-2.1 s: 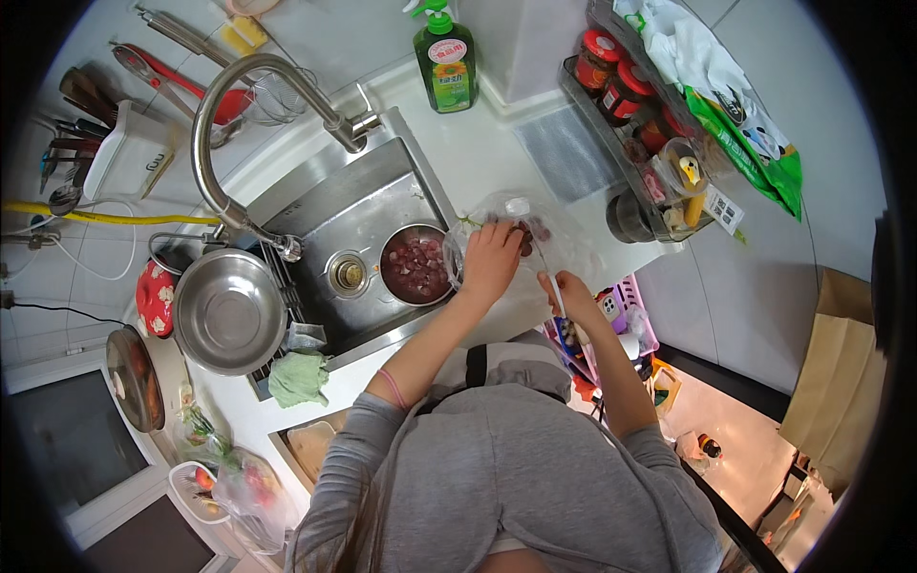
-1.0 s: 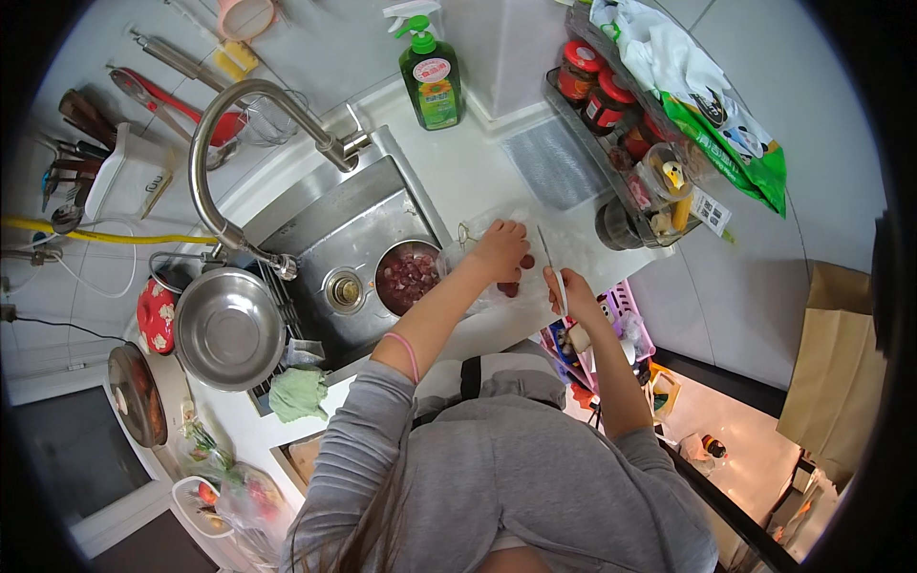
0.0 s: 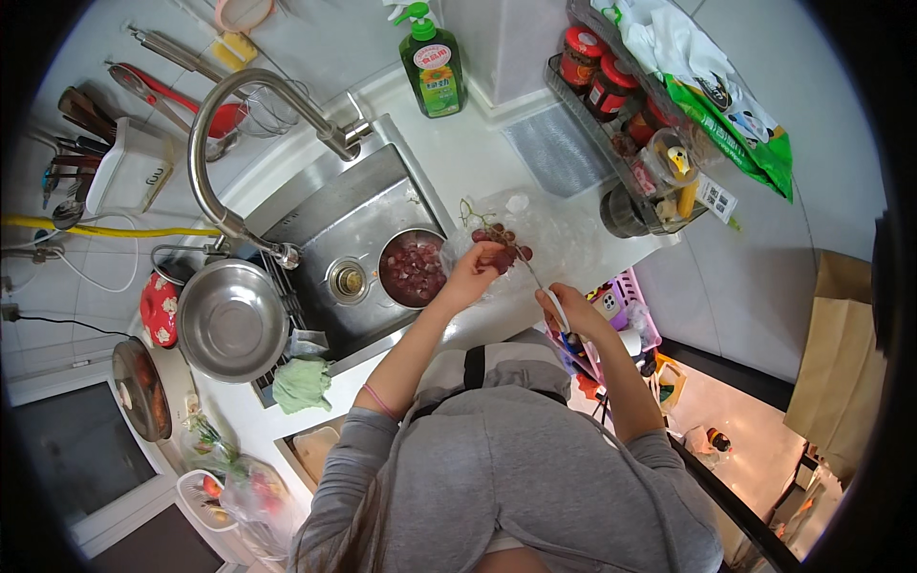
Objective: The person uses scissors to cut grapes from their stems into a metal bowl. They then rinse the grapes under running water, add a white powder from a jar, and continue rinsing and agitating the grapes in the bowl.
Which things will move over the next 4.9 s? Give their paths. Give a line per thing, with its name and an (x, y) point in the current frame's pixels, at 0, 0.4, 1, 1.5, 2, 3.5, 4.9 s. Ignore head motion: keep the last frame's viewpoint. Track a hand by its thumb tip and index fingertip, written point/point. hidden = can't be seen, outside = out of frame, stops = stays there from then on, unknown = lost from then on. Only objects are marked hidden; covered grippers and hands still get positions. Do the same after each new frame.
white-handled scissors: (540, 285) (516, 287) (512, 292) (509, 291) (511, 293) (506, 301) (510, 301)
bunch of red grapes on a stem: (500, 246) (488, 248) stops
left hand: (498, 271)/(502, 250) (475, 256)/(479, 246) (472, 261)/(474, 248) (479, 267)/(477, 252) (462, 253)/(468, 250) (464, 250)/(474, 251) (464, 250)/(484, 253)
right hand: (536, 293)/(548, 308) (510, 296)/(524, 308) (515, 297)/(519, 323) (514, 292)/(516, 322) (510, 300)/(518, 322) (501, 322)/(531, 312) (500, 317)/(530, 313)

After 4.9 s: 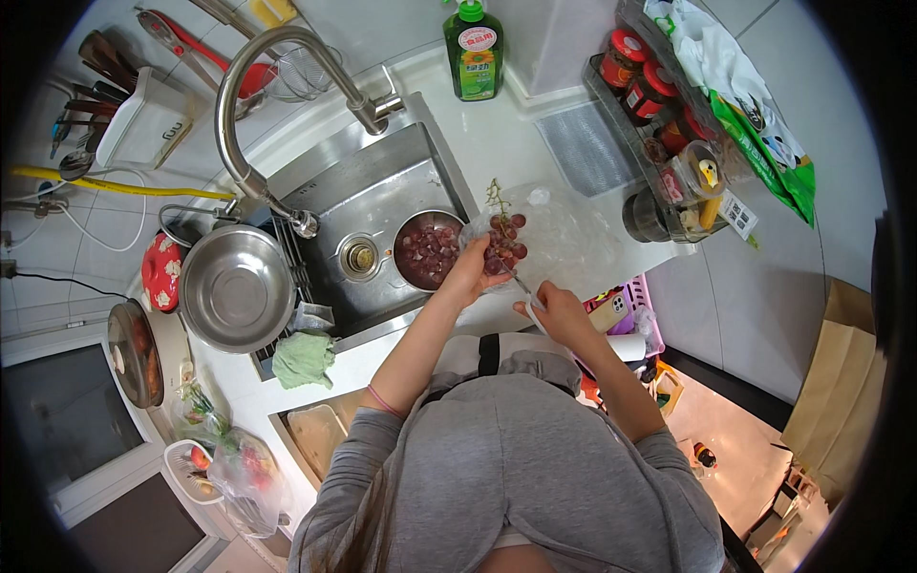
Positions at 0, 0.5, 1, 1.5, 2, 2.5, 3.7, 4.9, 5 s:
white-handled scissors: (527, 292) (524, 293) (528, 287) (539, 275) (536, 274) (540, 277) (539, 275) (519, 281) (516, 282)
left hand: (485, 237)/(504, 242) (483, 234)/(503, 234) (491, 232)/(501, 235) (463, 237)/(477, 240) (419, 253)/(419, 255) (468, 236)/(468, 231) (493, 215)/(511, 229) (484, 214)/(511, 240) (482, 215)/(509, 241)
right hand: (517, 308)/(546, 306) (513, 301)/(536, 309) (517, 292)/(534, 308) (527, 279)/(543, 298) (526, 281)/(545, 297) (529, 284)/(545, 301) (531, 285)/(552, 291) (508, 289)/(522, 301) (505, 289)/(519, 301)

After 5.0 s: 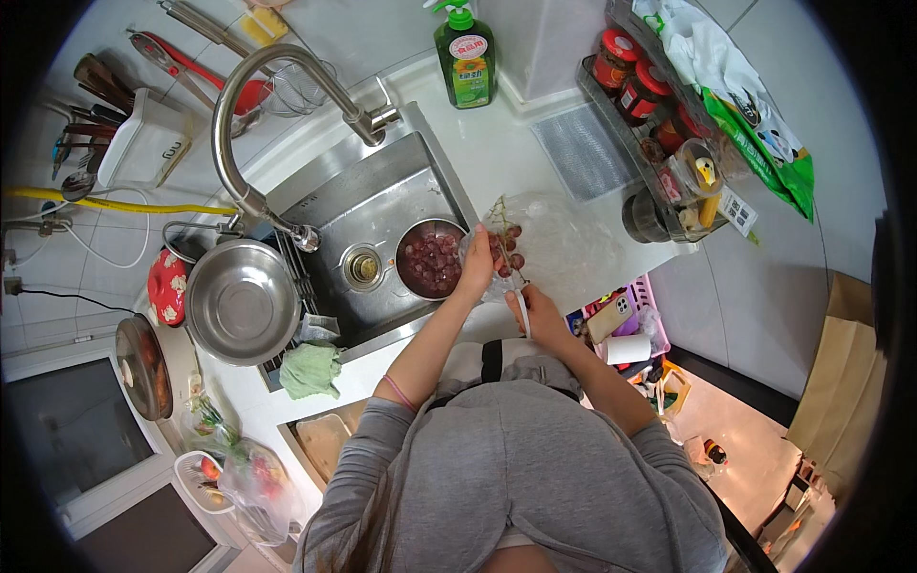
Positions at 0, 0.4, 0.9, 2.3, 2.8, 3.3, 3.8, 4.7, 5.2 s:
white-handled scissors: (517, 288) (520, 279) (537, 276) (527, 286) (545, 279) (535, 287) (526, 285) (532, 286) (568, 269)
left hand: (481, 223)/(509, 247) (468, 223)/(494, 246) (429, 243)/(419, 246) (503, 261)/(504, 251) (479, 245)/(484, 245) (510, 249)/(503, 250) (503, 254)/(505, 252) (506, 261)/(506, 258) (530, 264)/(531, 253)
right hand: (506, 296)/(521, 306) (510, 282)/(518, 298) (530, 282)/(544, 299) (527, 292)/(531, 314) (537, 285)/(548, 306) (529, 290)/(539, 312) (532, 287)/(531, 317) (529, 289)/(538, 315) (567, 272)/(566, 295)

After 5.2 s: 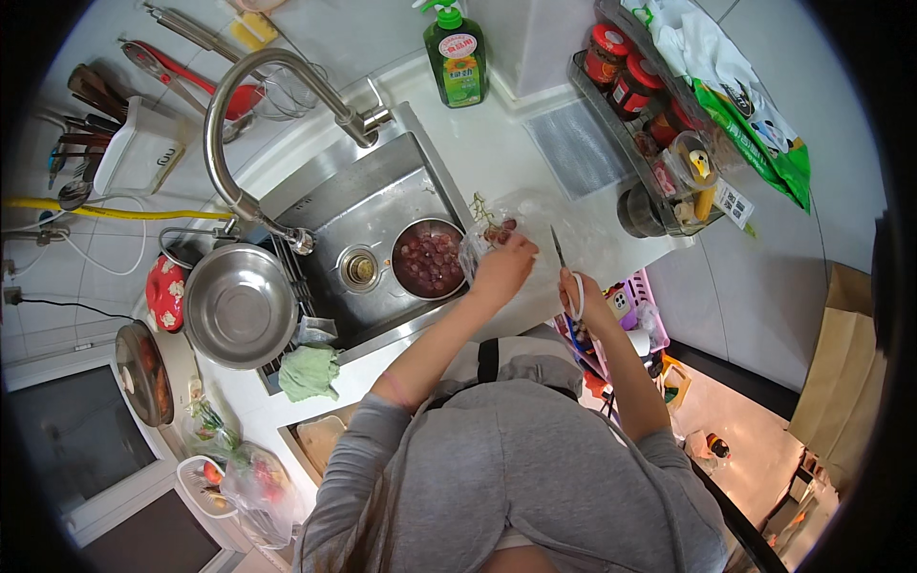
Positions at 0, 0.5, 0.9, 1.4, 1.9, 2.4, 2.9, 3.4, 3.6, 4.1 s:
white-handled scissors: (563, 266) (551, 268) (538, 262) (534, 266) (549, 270) (552, 285) (553, 287) (533, 329) (503, 336) (477, 349)
bunch of red grapes on a stem: (497, 232) (497, 232) (499, 230) (500, 224) (522, 239) (521, 242) (524, 243) (492, 262) (456, 275) (426, 286)
left hand: (525, 262)/(526, 251) (453, 255)/(446, 241) (495, 246)/(488, 232) (496, 236)/(488, 219) (508, 240)/(512, 220) (505, 239)/(512, 222) (508, 239)/(518, 225) (431, 278)/(464, 241) (379, 309)/(422, 258) (332, 325)/(383, 269)
right hand: (562, 269)/(562, 292) (542, 275)/(551, 292) (530, 266)/(541, 286) (522, 273)/(547, 281) (547, 276)/(552, 293) (551, 294)/(555, 313) (542, 298)/(559, 308) (522, 375)/(541, 342) (505, 396)/(512, 359) (502, 409)/(492, 378)

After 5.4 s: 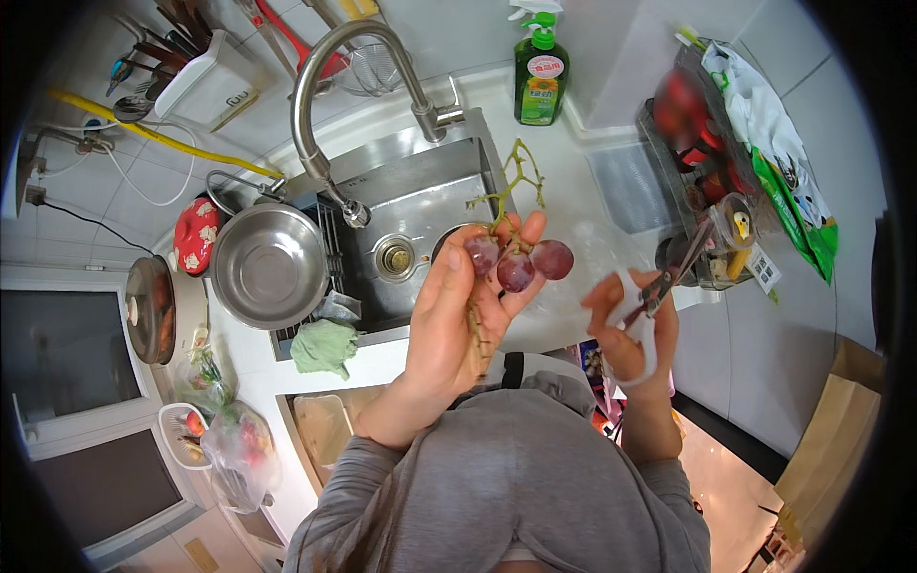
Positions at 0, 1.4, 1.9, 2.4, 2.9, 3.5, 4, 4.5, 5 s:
white-handled scissors: (648, 298) (582, 251) (552, 271) (560, 321) (578, 306) (589, 293) (636, 263) (557, 258) (374, 382)
bunch of red grapes on a stem: (513, 252) (514, 239) (502, 258) (536, 251) (576, 251) (577, 265) (577, 265) hidden hidden
clear plastic bag: (580, 262) (580, 262) (580, 262) (580, 262) (580, 262) (580, 262) (580, 262) (538, 260) (352, 444)
left hand: (451, 245)/(494, 224) (438, 251)/(434, 237) (480, 278)/(477, 250) (514, 266)/(514, 247) (558, 273)/(559, 258) (535, 263)/(533, 254) (469, 262)/(455, 247) (548, 315)/(541, 274) (367, 452)/(348, 445)
right hand: (594, 343)/(610, 285) (526, 260)/(555, 233) (514, 305)/(527, 279) (550, 335)/(558, 342) (571, 311)/(573, 336) (581, 292)/(589, 311) (618, 279)/(635, 275) (552, 283)/(550, 276) (398, 393)/(395, 385)

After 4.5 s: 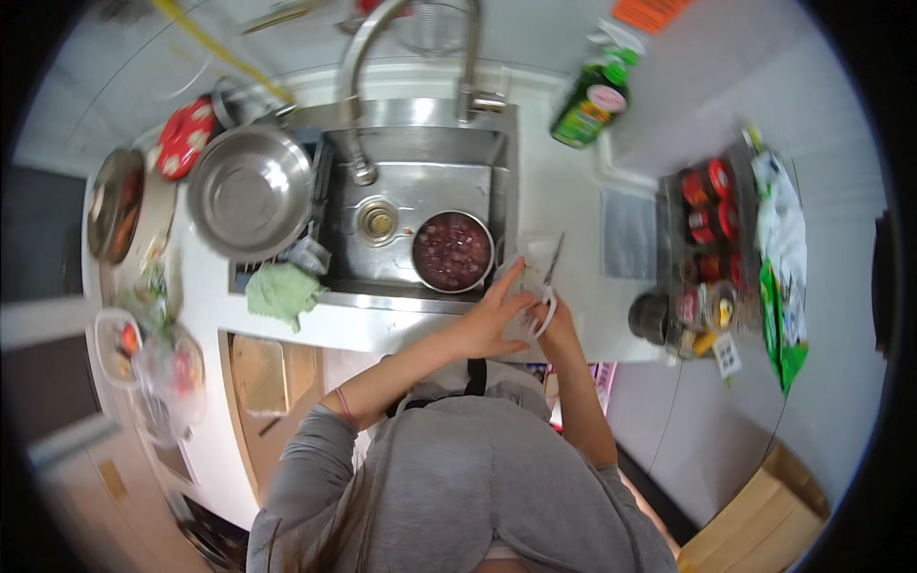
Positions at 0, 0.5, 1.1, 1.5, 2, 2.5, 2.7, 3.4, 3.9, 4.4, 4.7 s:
white-handled scissors: (547, 284) (331, 350) (302, 361) (287, 373) (268, 360) (279, 295) (277, 294) (273, 303) stops
clear plastic bag: (529, 278) (288, 398) (298, 351) (303, 360) (271, 360) stops
metal bowl of grapes: (453, 252) (453, 252) (453, 252) (453, 252) (453, 252) (453, 252) (453, 251) (440, 223) (412, 274) (366, 281) (369, 289)
left hand: (520, 334)/(528, 293) (298, 412)/(282, 399) (303, 362)/(291, 346) (305, 362)/(290, 348) (269, 351)/(264, 340) (297, 309)/(300, 298) (282, 304)/(290, 295) (351, 285)/(357, 276) (364, 330)/(370, 296) (293, 390)/(304, 317) (303, 408)/(310, 328)
right hand: (532, 304)/(531, 295) (351, 365)/(348, 355) (319, 376)/(326, 370) (307, 390)/(309, 381) (289, 377)/(295, 353) (320, 328)/(316, 309) (418, 288)/(428, 267) (455, 250)/(457, 247) (459, 316)/(463, 286) (498, 401)/(502, 300) (379, 360)/(345, 278)

